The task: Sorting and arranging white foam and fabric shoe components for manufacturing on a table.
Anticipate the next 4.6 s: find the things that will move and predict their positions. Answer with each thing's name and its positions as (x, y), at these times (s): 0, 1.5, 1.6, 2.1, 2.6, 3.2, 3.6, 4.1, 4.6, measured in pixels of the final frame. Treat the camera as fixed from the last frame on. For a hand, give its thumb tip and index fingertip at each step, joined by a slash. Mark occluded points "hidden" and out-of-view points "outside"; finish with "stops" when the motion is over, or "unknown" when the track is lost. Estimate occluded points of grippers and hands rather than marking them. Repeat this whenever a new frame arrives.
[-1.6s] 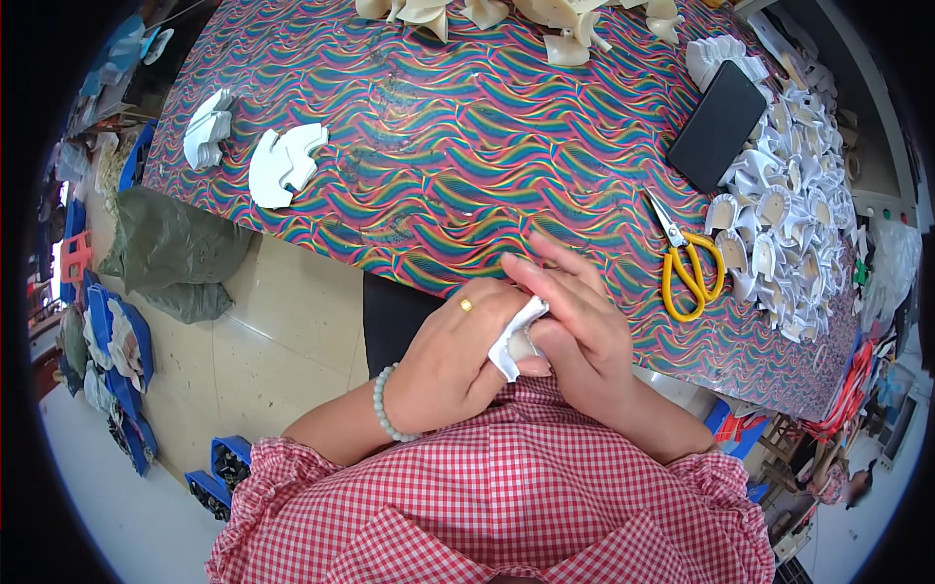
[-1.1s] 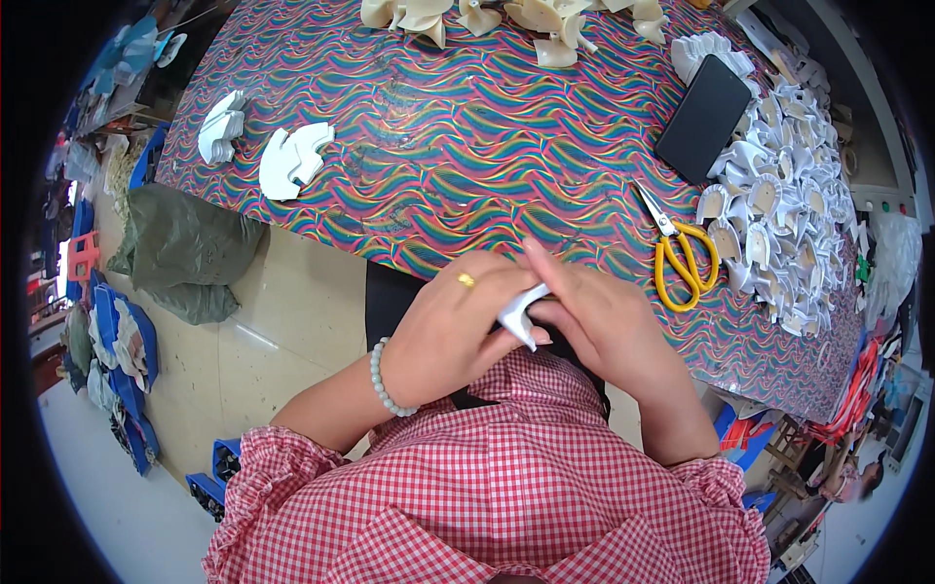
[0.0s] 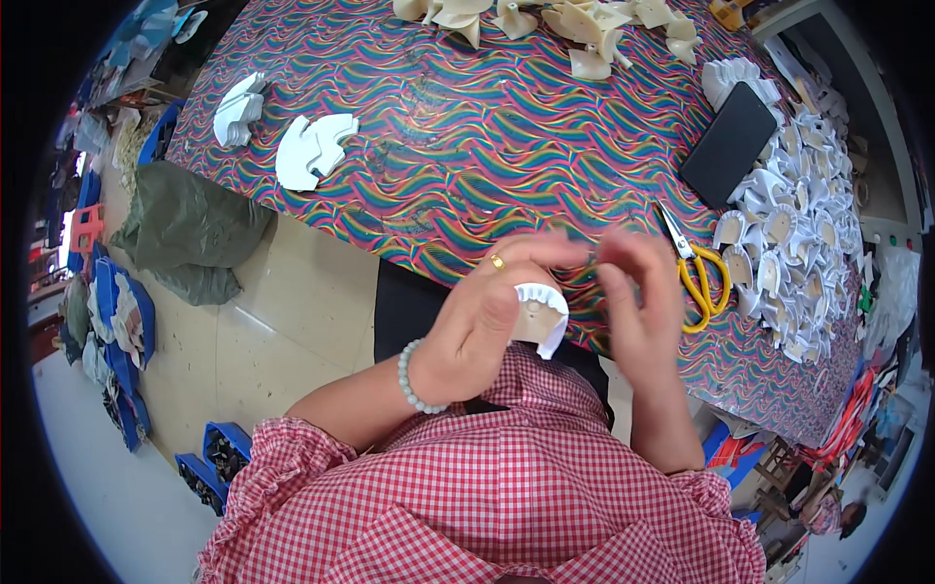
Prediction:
beige plastic shoe heel: hidden hidden hidden hidden hidden hidden (586, 161) (616, 175) (610, 191)
clump of beige plastic heels: (587, 26) (587, 26) (587, 26) (519, 2) (555, 83) (567, 19) stops
left hand: (500, 292)/(553, 315) (301, 151)/(272, 135) (312, 149)/(278, 136) (356, 155)/(318, 103) (528, 41)/(538, 19) (566, 115)/(578, 49) (557, 147)/(549, 86) (592, 205)/(602, 138) (579, 209)/(601, 171)
right hand: (605, 274)/(611, 229) (821, 225)/(855, 214) (827, 222)/(864, 219) (505, 2)/outside (561, 163)/(583, 100) (572, 170)/(586, 118) (592, 154)/(592, 118) (621, 162)/(621, 135) (607, 174)/(623, 146)

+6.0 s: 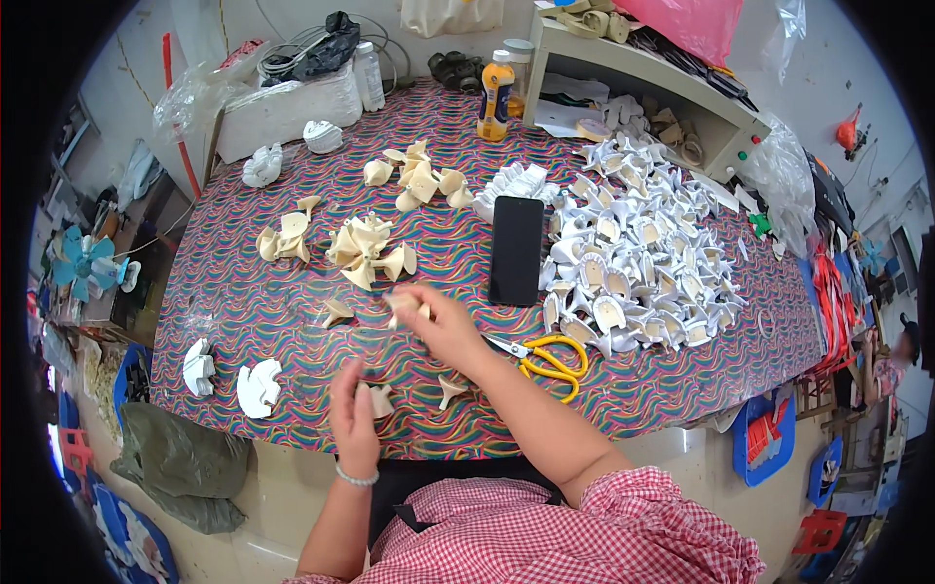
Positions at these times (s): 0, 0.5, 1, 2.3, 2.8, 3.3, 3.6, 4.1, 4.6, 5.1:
beige plastic shoe heel: (400, 314) (396, 325) (373, 323) (394, 352) stops
beige plastic shoe heel: (422, 311) (413, 330) (419, 326) (436, 336) stops
left hand: (364, 391)/(358, 363) (380, 320)/(383, 297) (354, 307)/(367, 299) (359, 308)/(376, 308) stops
right hand: (401, 309)/(400, 298) (407, 306)/(402, 310) (410, 302)/(408, 296) (424, 288)/(419, 290) (424, 290)/(418, 291) (421, 292)/(415, 293) (420, 293)/(414, 294) (419, 293)/(414, 295) (418, 293)/(413, 294) (419, 291)/(422, 274)

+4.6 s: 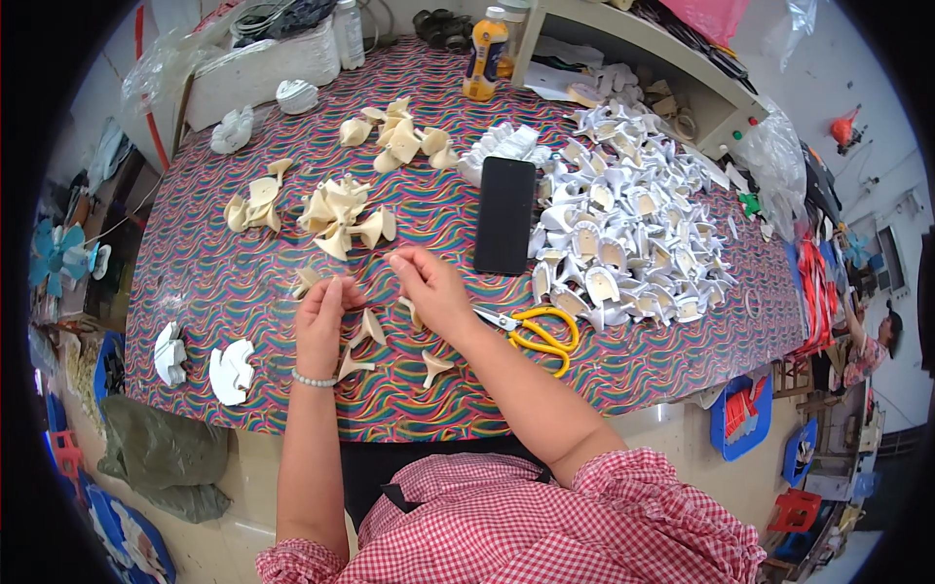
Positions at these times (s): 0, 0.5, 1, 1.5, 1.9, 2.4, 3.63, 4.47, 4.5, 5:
left hand: (332, 284)/(349, 280) (335, 282)/(351, 280) (335, 282)/(351, 281) (331, 279)/(345, 276) (324, 275)/(337, 273) (321, 273)/(334, 270) (348, 277)/(363, 274) (288, 267)/(271, 248) (283, 268)/(267, 249) (293, 268)/(279, 249)
right hand: (395, 262)/(389, 262) (397, 259)/(399, 240) (396, 260)/(403, 229) (697, 236)/(719, 202) unknown

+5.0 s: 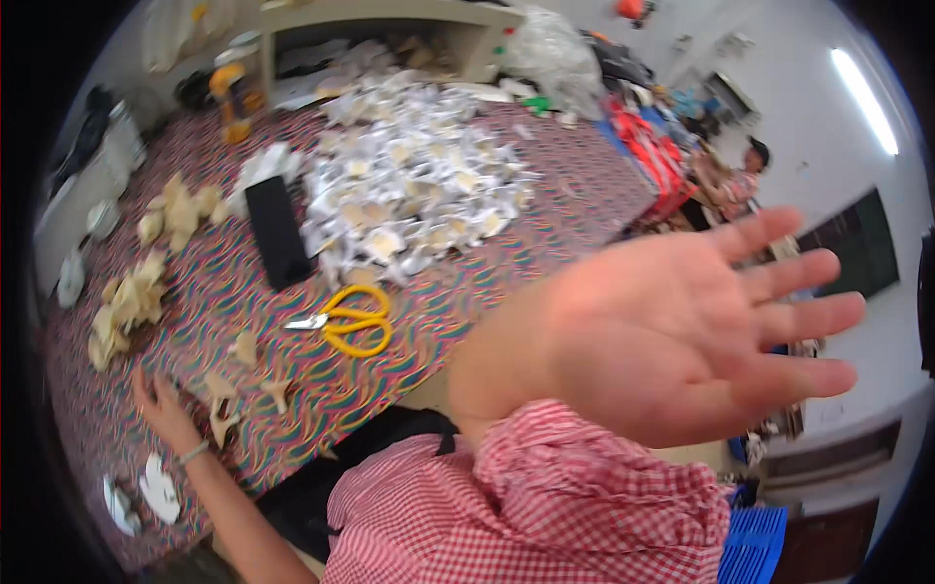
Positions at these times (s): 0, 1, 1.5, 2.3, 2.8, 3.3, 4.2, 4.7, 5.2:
beige plastic shoe heel: (244, 347) (244, 347) (244, 347) (244, 347) (244, 347) (244, 347) (244, 347) (244, 377) (280, 347)
beige plastic shoe heel: hidden hidden hidden (180, 336) (162, 371) (162, 380) (163, 399) stops
beige plastic shoe heel: hidden hidden hidden (189, 327) (193, 294) (185, 328) (199, 334) (191, 345) (191, 345)
beige plastic shoe heel: hidden hidden hidden (196, 312) (210, 276) (200, 307) (216, 300) stops
clump of beige plastic heels: (139, 292) (139, 292) (148, 314) (130, 297) stops
left hand: (154, 373)/(139, 363) (144, 364)/(127, 349) (179, 333)/(151, 319) (171, 328)/(177, 310) (170, 344)/(165, 340) (194, 335)/(175, 319) (207, 339)/(185, 319) (137, 355)/(134, 344) (127, 371)/(126, 357)
right hand: (803, 391)/(857, 368) (110, 317)/(90, 245) (186, 314)/(168, 307) (190, 309)/(187, 304) (205, 263)/(199, 261) (197, 284)/(190, 290) (210, 301)/(214, 283) (247, 370)/(241, 359) (316, 347)/(290, 346)

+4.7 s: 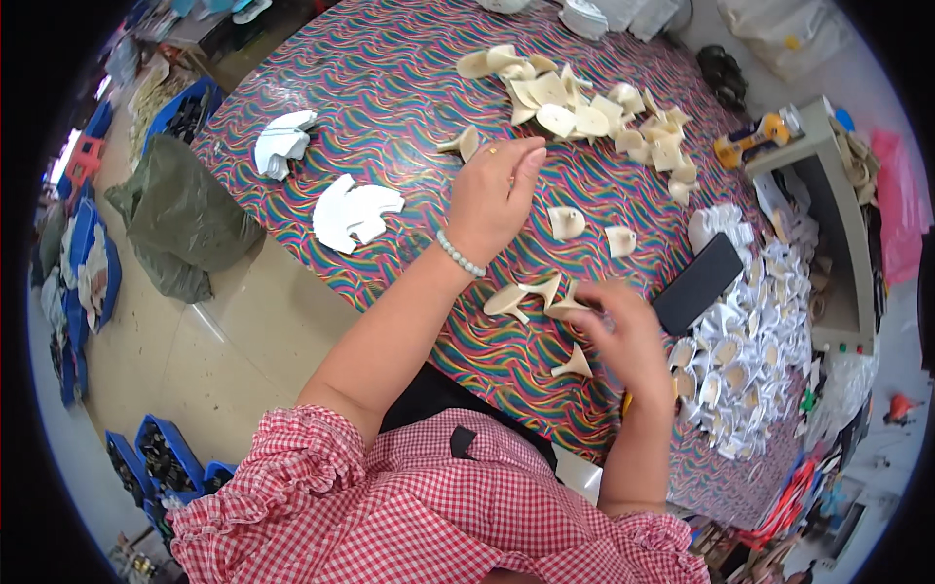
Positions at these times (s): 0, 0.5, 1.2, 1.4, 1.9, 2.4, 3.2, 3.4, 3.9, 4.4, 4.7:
beige plastic shoe heel: (567, 305) (610, 329) (602, 329) stops
beige plastic shoe heel: (463, 143) (456, 138) (448, 133) (441, 129) (423, 121) (424, 130) (427, 144) stops
left hand: (534, 152)/(536, 139) (483, 127)/(493, 117) (451, 112)/(453, 98) (470, 116)/(470, 97) (433, 120)/(437, 78) (446, 116)/(451, 88) (523, 178)/(533, 174) (512, 159)/(522, 154) (495, 145)/(505, 141) (486, 135)/(497, 131) (505, 144)/(513, 135)
right hand: (581, 312)/(585, 296) (617, 364)/(612, 341) unknown

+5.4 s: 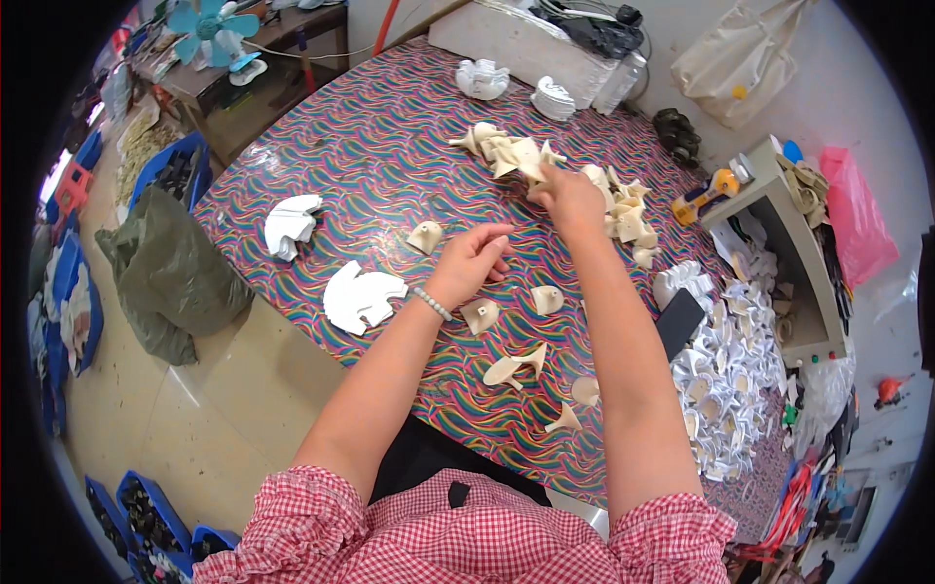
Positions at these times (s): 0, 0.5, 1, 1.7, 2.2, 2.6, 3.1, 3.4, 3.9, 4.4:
clump of beige plastic heels: (519, 158) (519, 158) (519, 158) (519, 158) (512, 177) (538, 161) (498, 224) (502, 221) (514, 243) (497, 222)
beige plastic shoe heel: hidden hidden hidden hidden hidden (557, 184) (562, 239) (583, 266) (583, 268) hidden
beige plastic shoe heel: hidden hidden hidden hidden hidden hidden (485, 178) (490, 176) (539, 215) (541, 251)
left hand: (503, 239)/(510, 230) (488, 234)/(496, 226) (479, 233)/(488, 226) (504, 239)/(512, 234) (504, 237)/(512, 231) (480, 215)/(476, 197) (477, 220)/(489, 198) (485, 212)/(500, 196) (523, 257)/(509, 203) (480, 211)/(490, 184)
right hand: (538, 198)/(547, 167) (705, 209)/(736, 199) (868, 423)/(879, 447) (558, 214)/(567, 173) (542, 185)/(531, 191) (576, 179)/(551, 180) (575, 215)/(548, 218) (593, 240)/(595, 236) (543, 194)/(537, 196) (532, 231)/(537, 227)

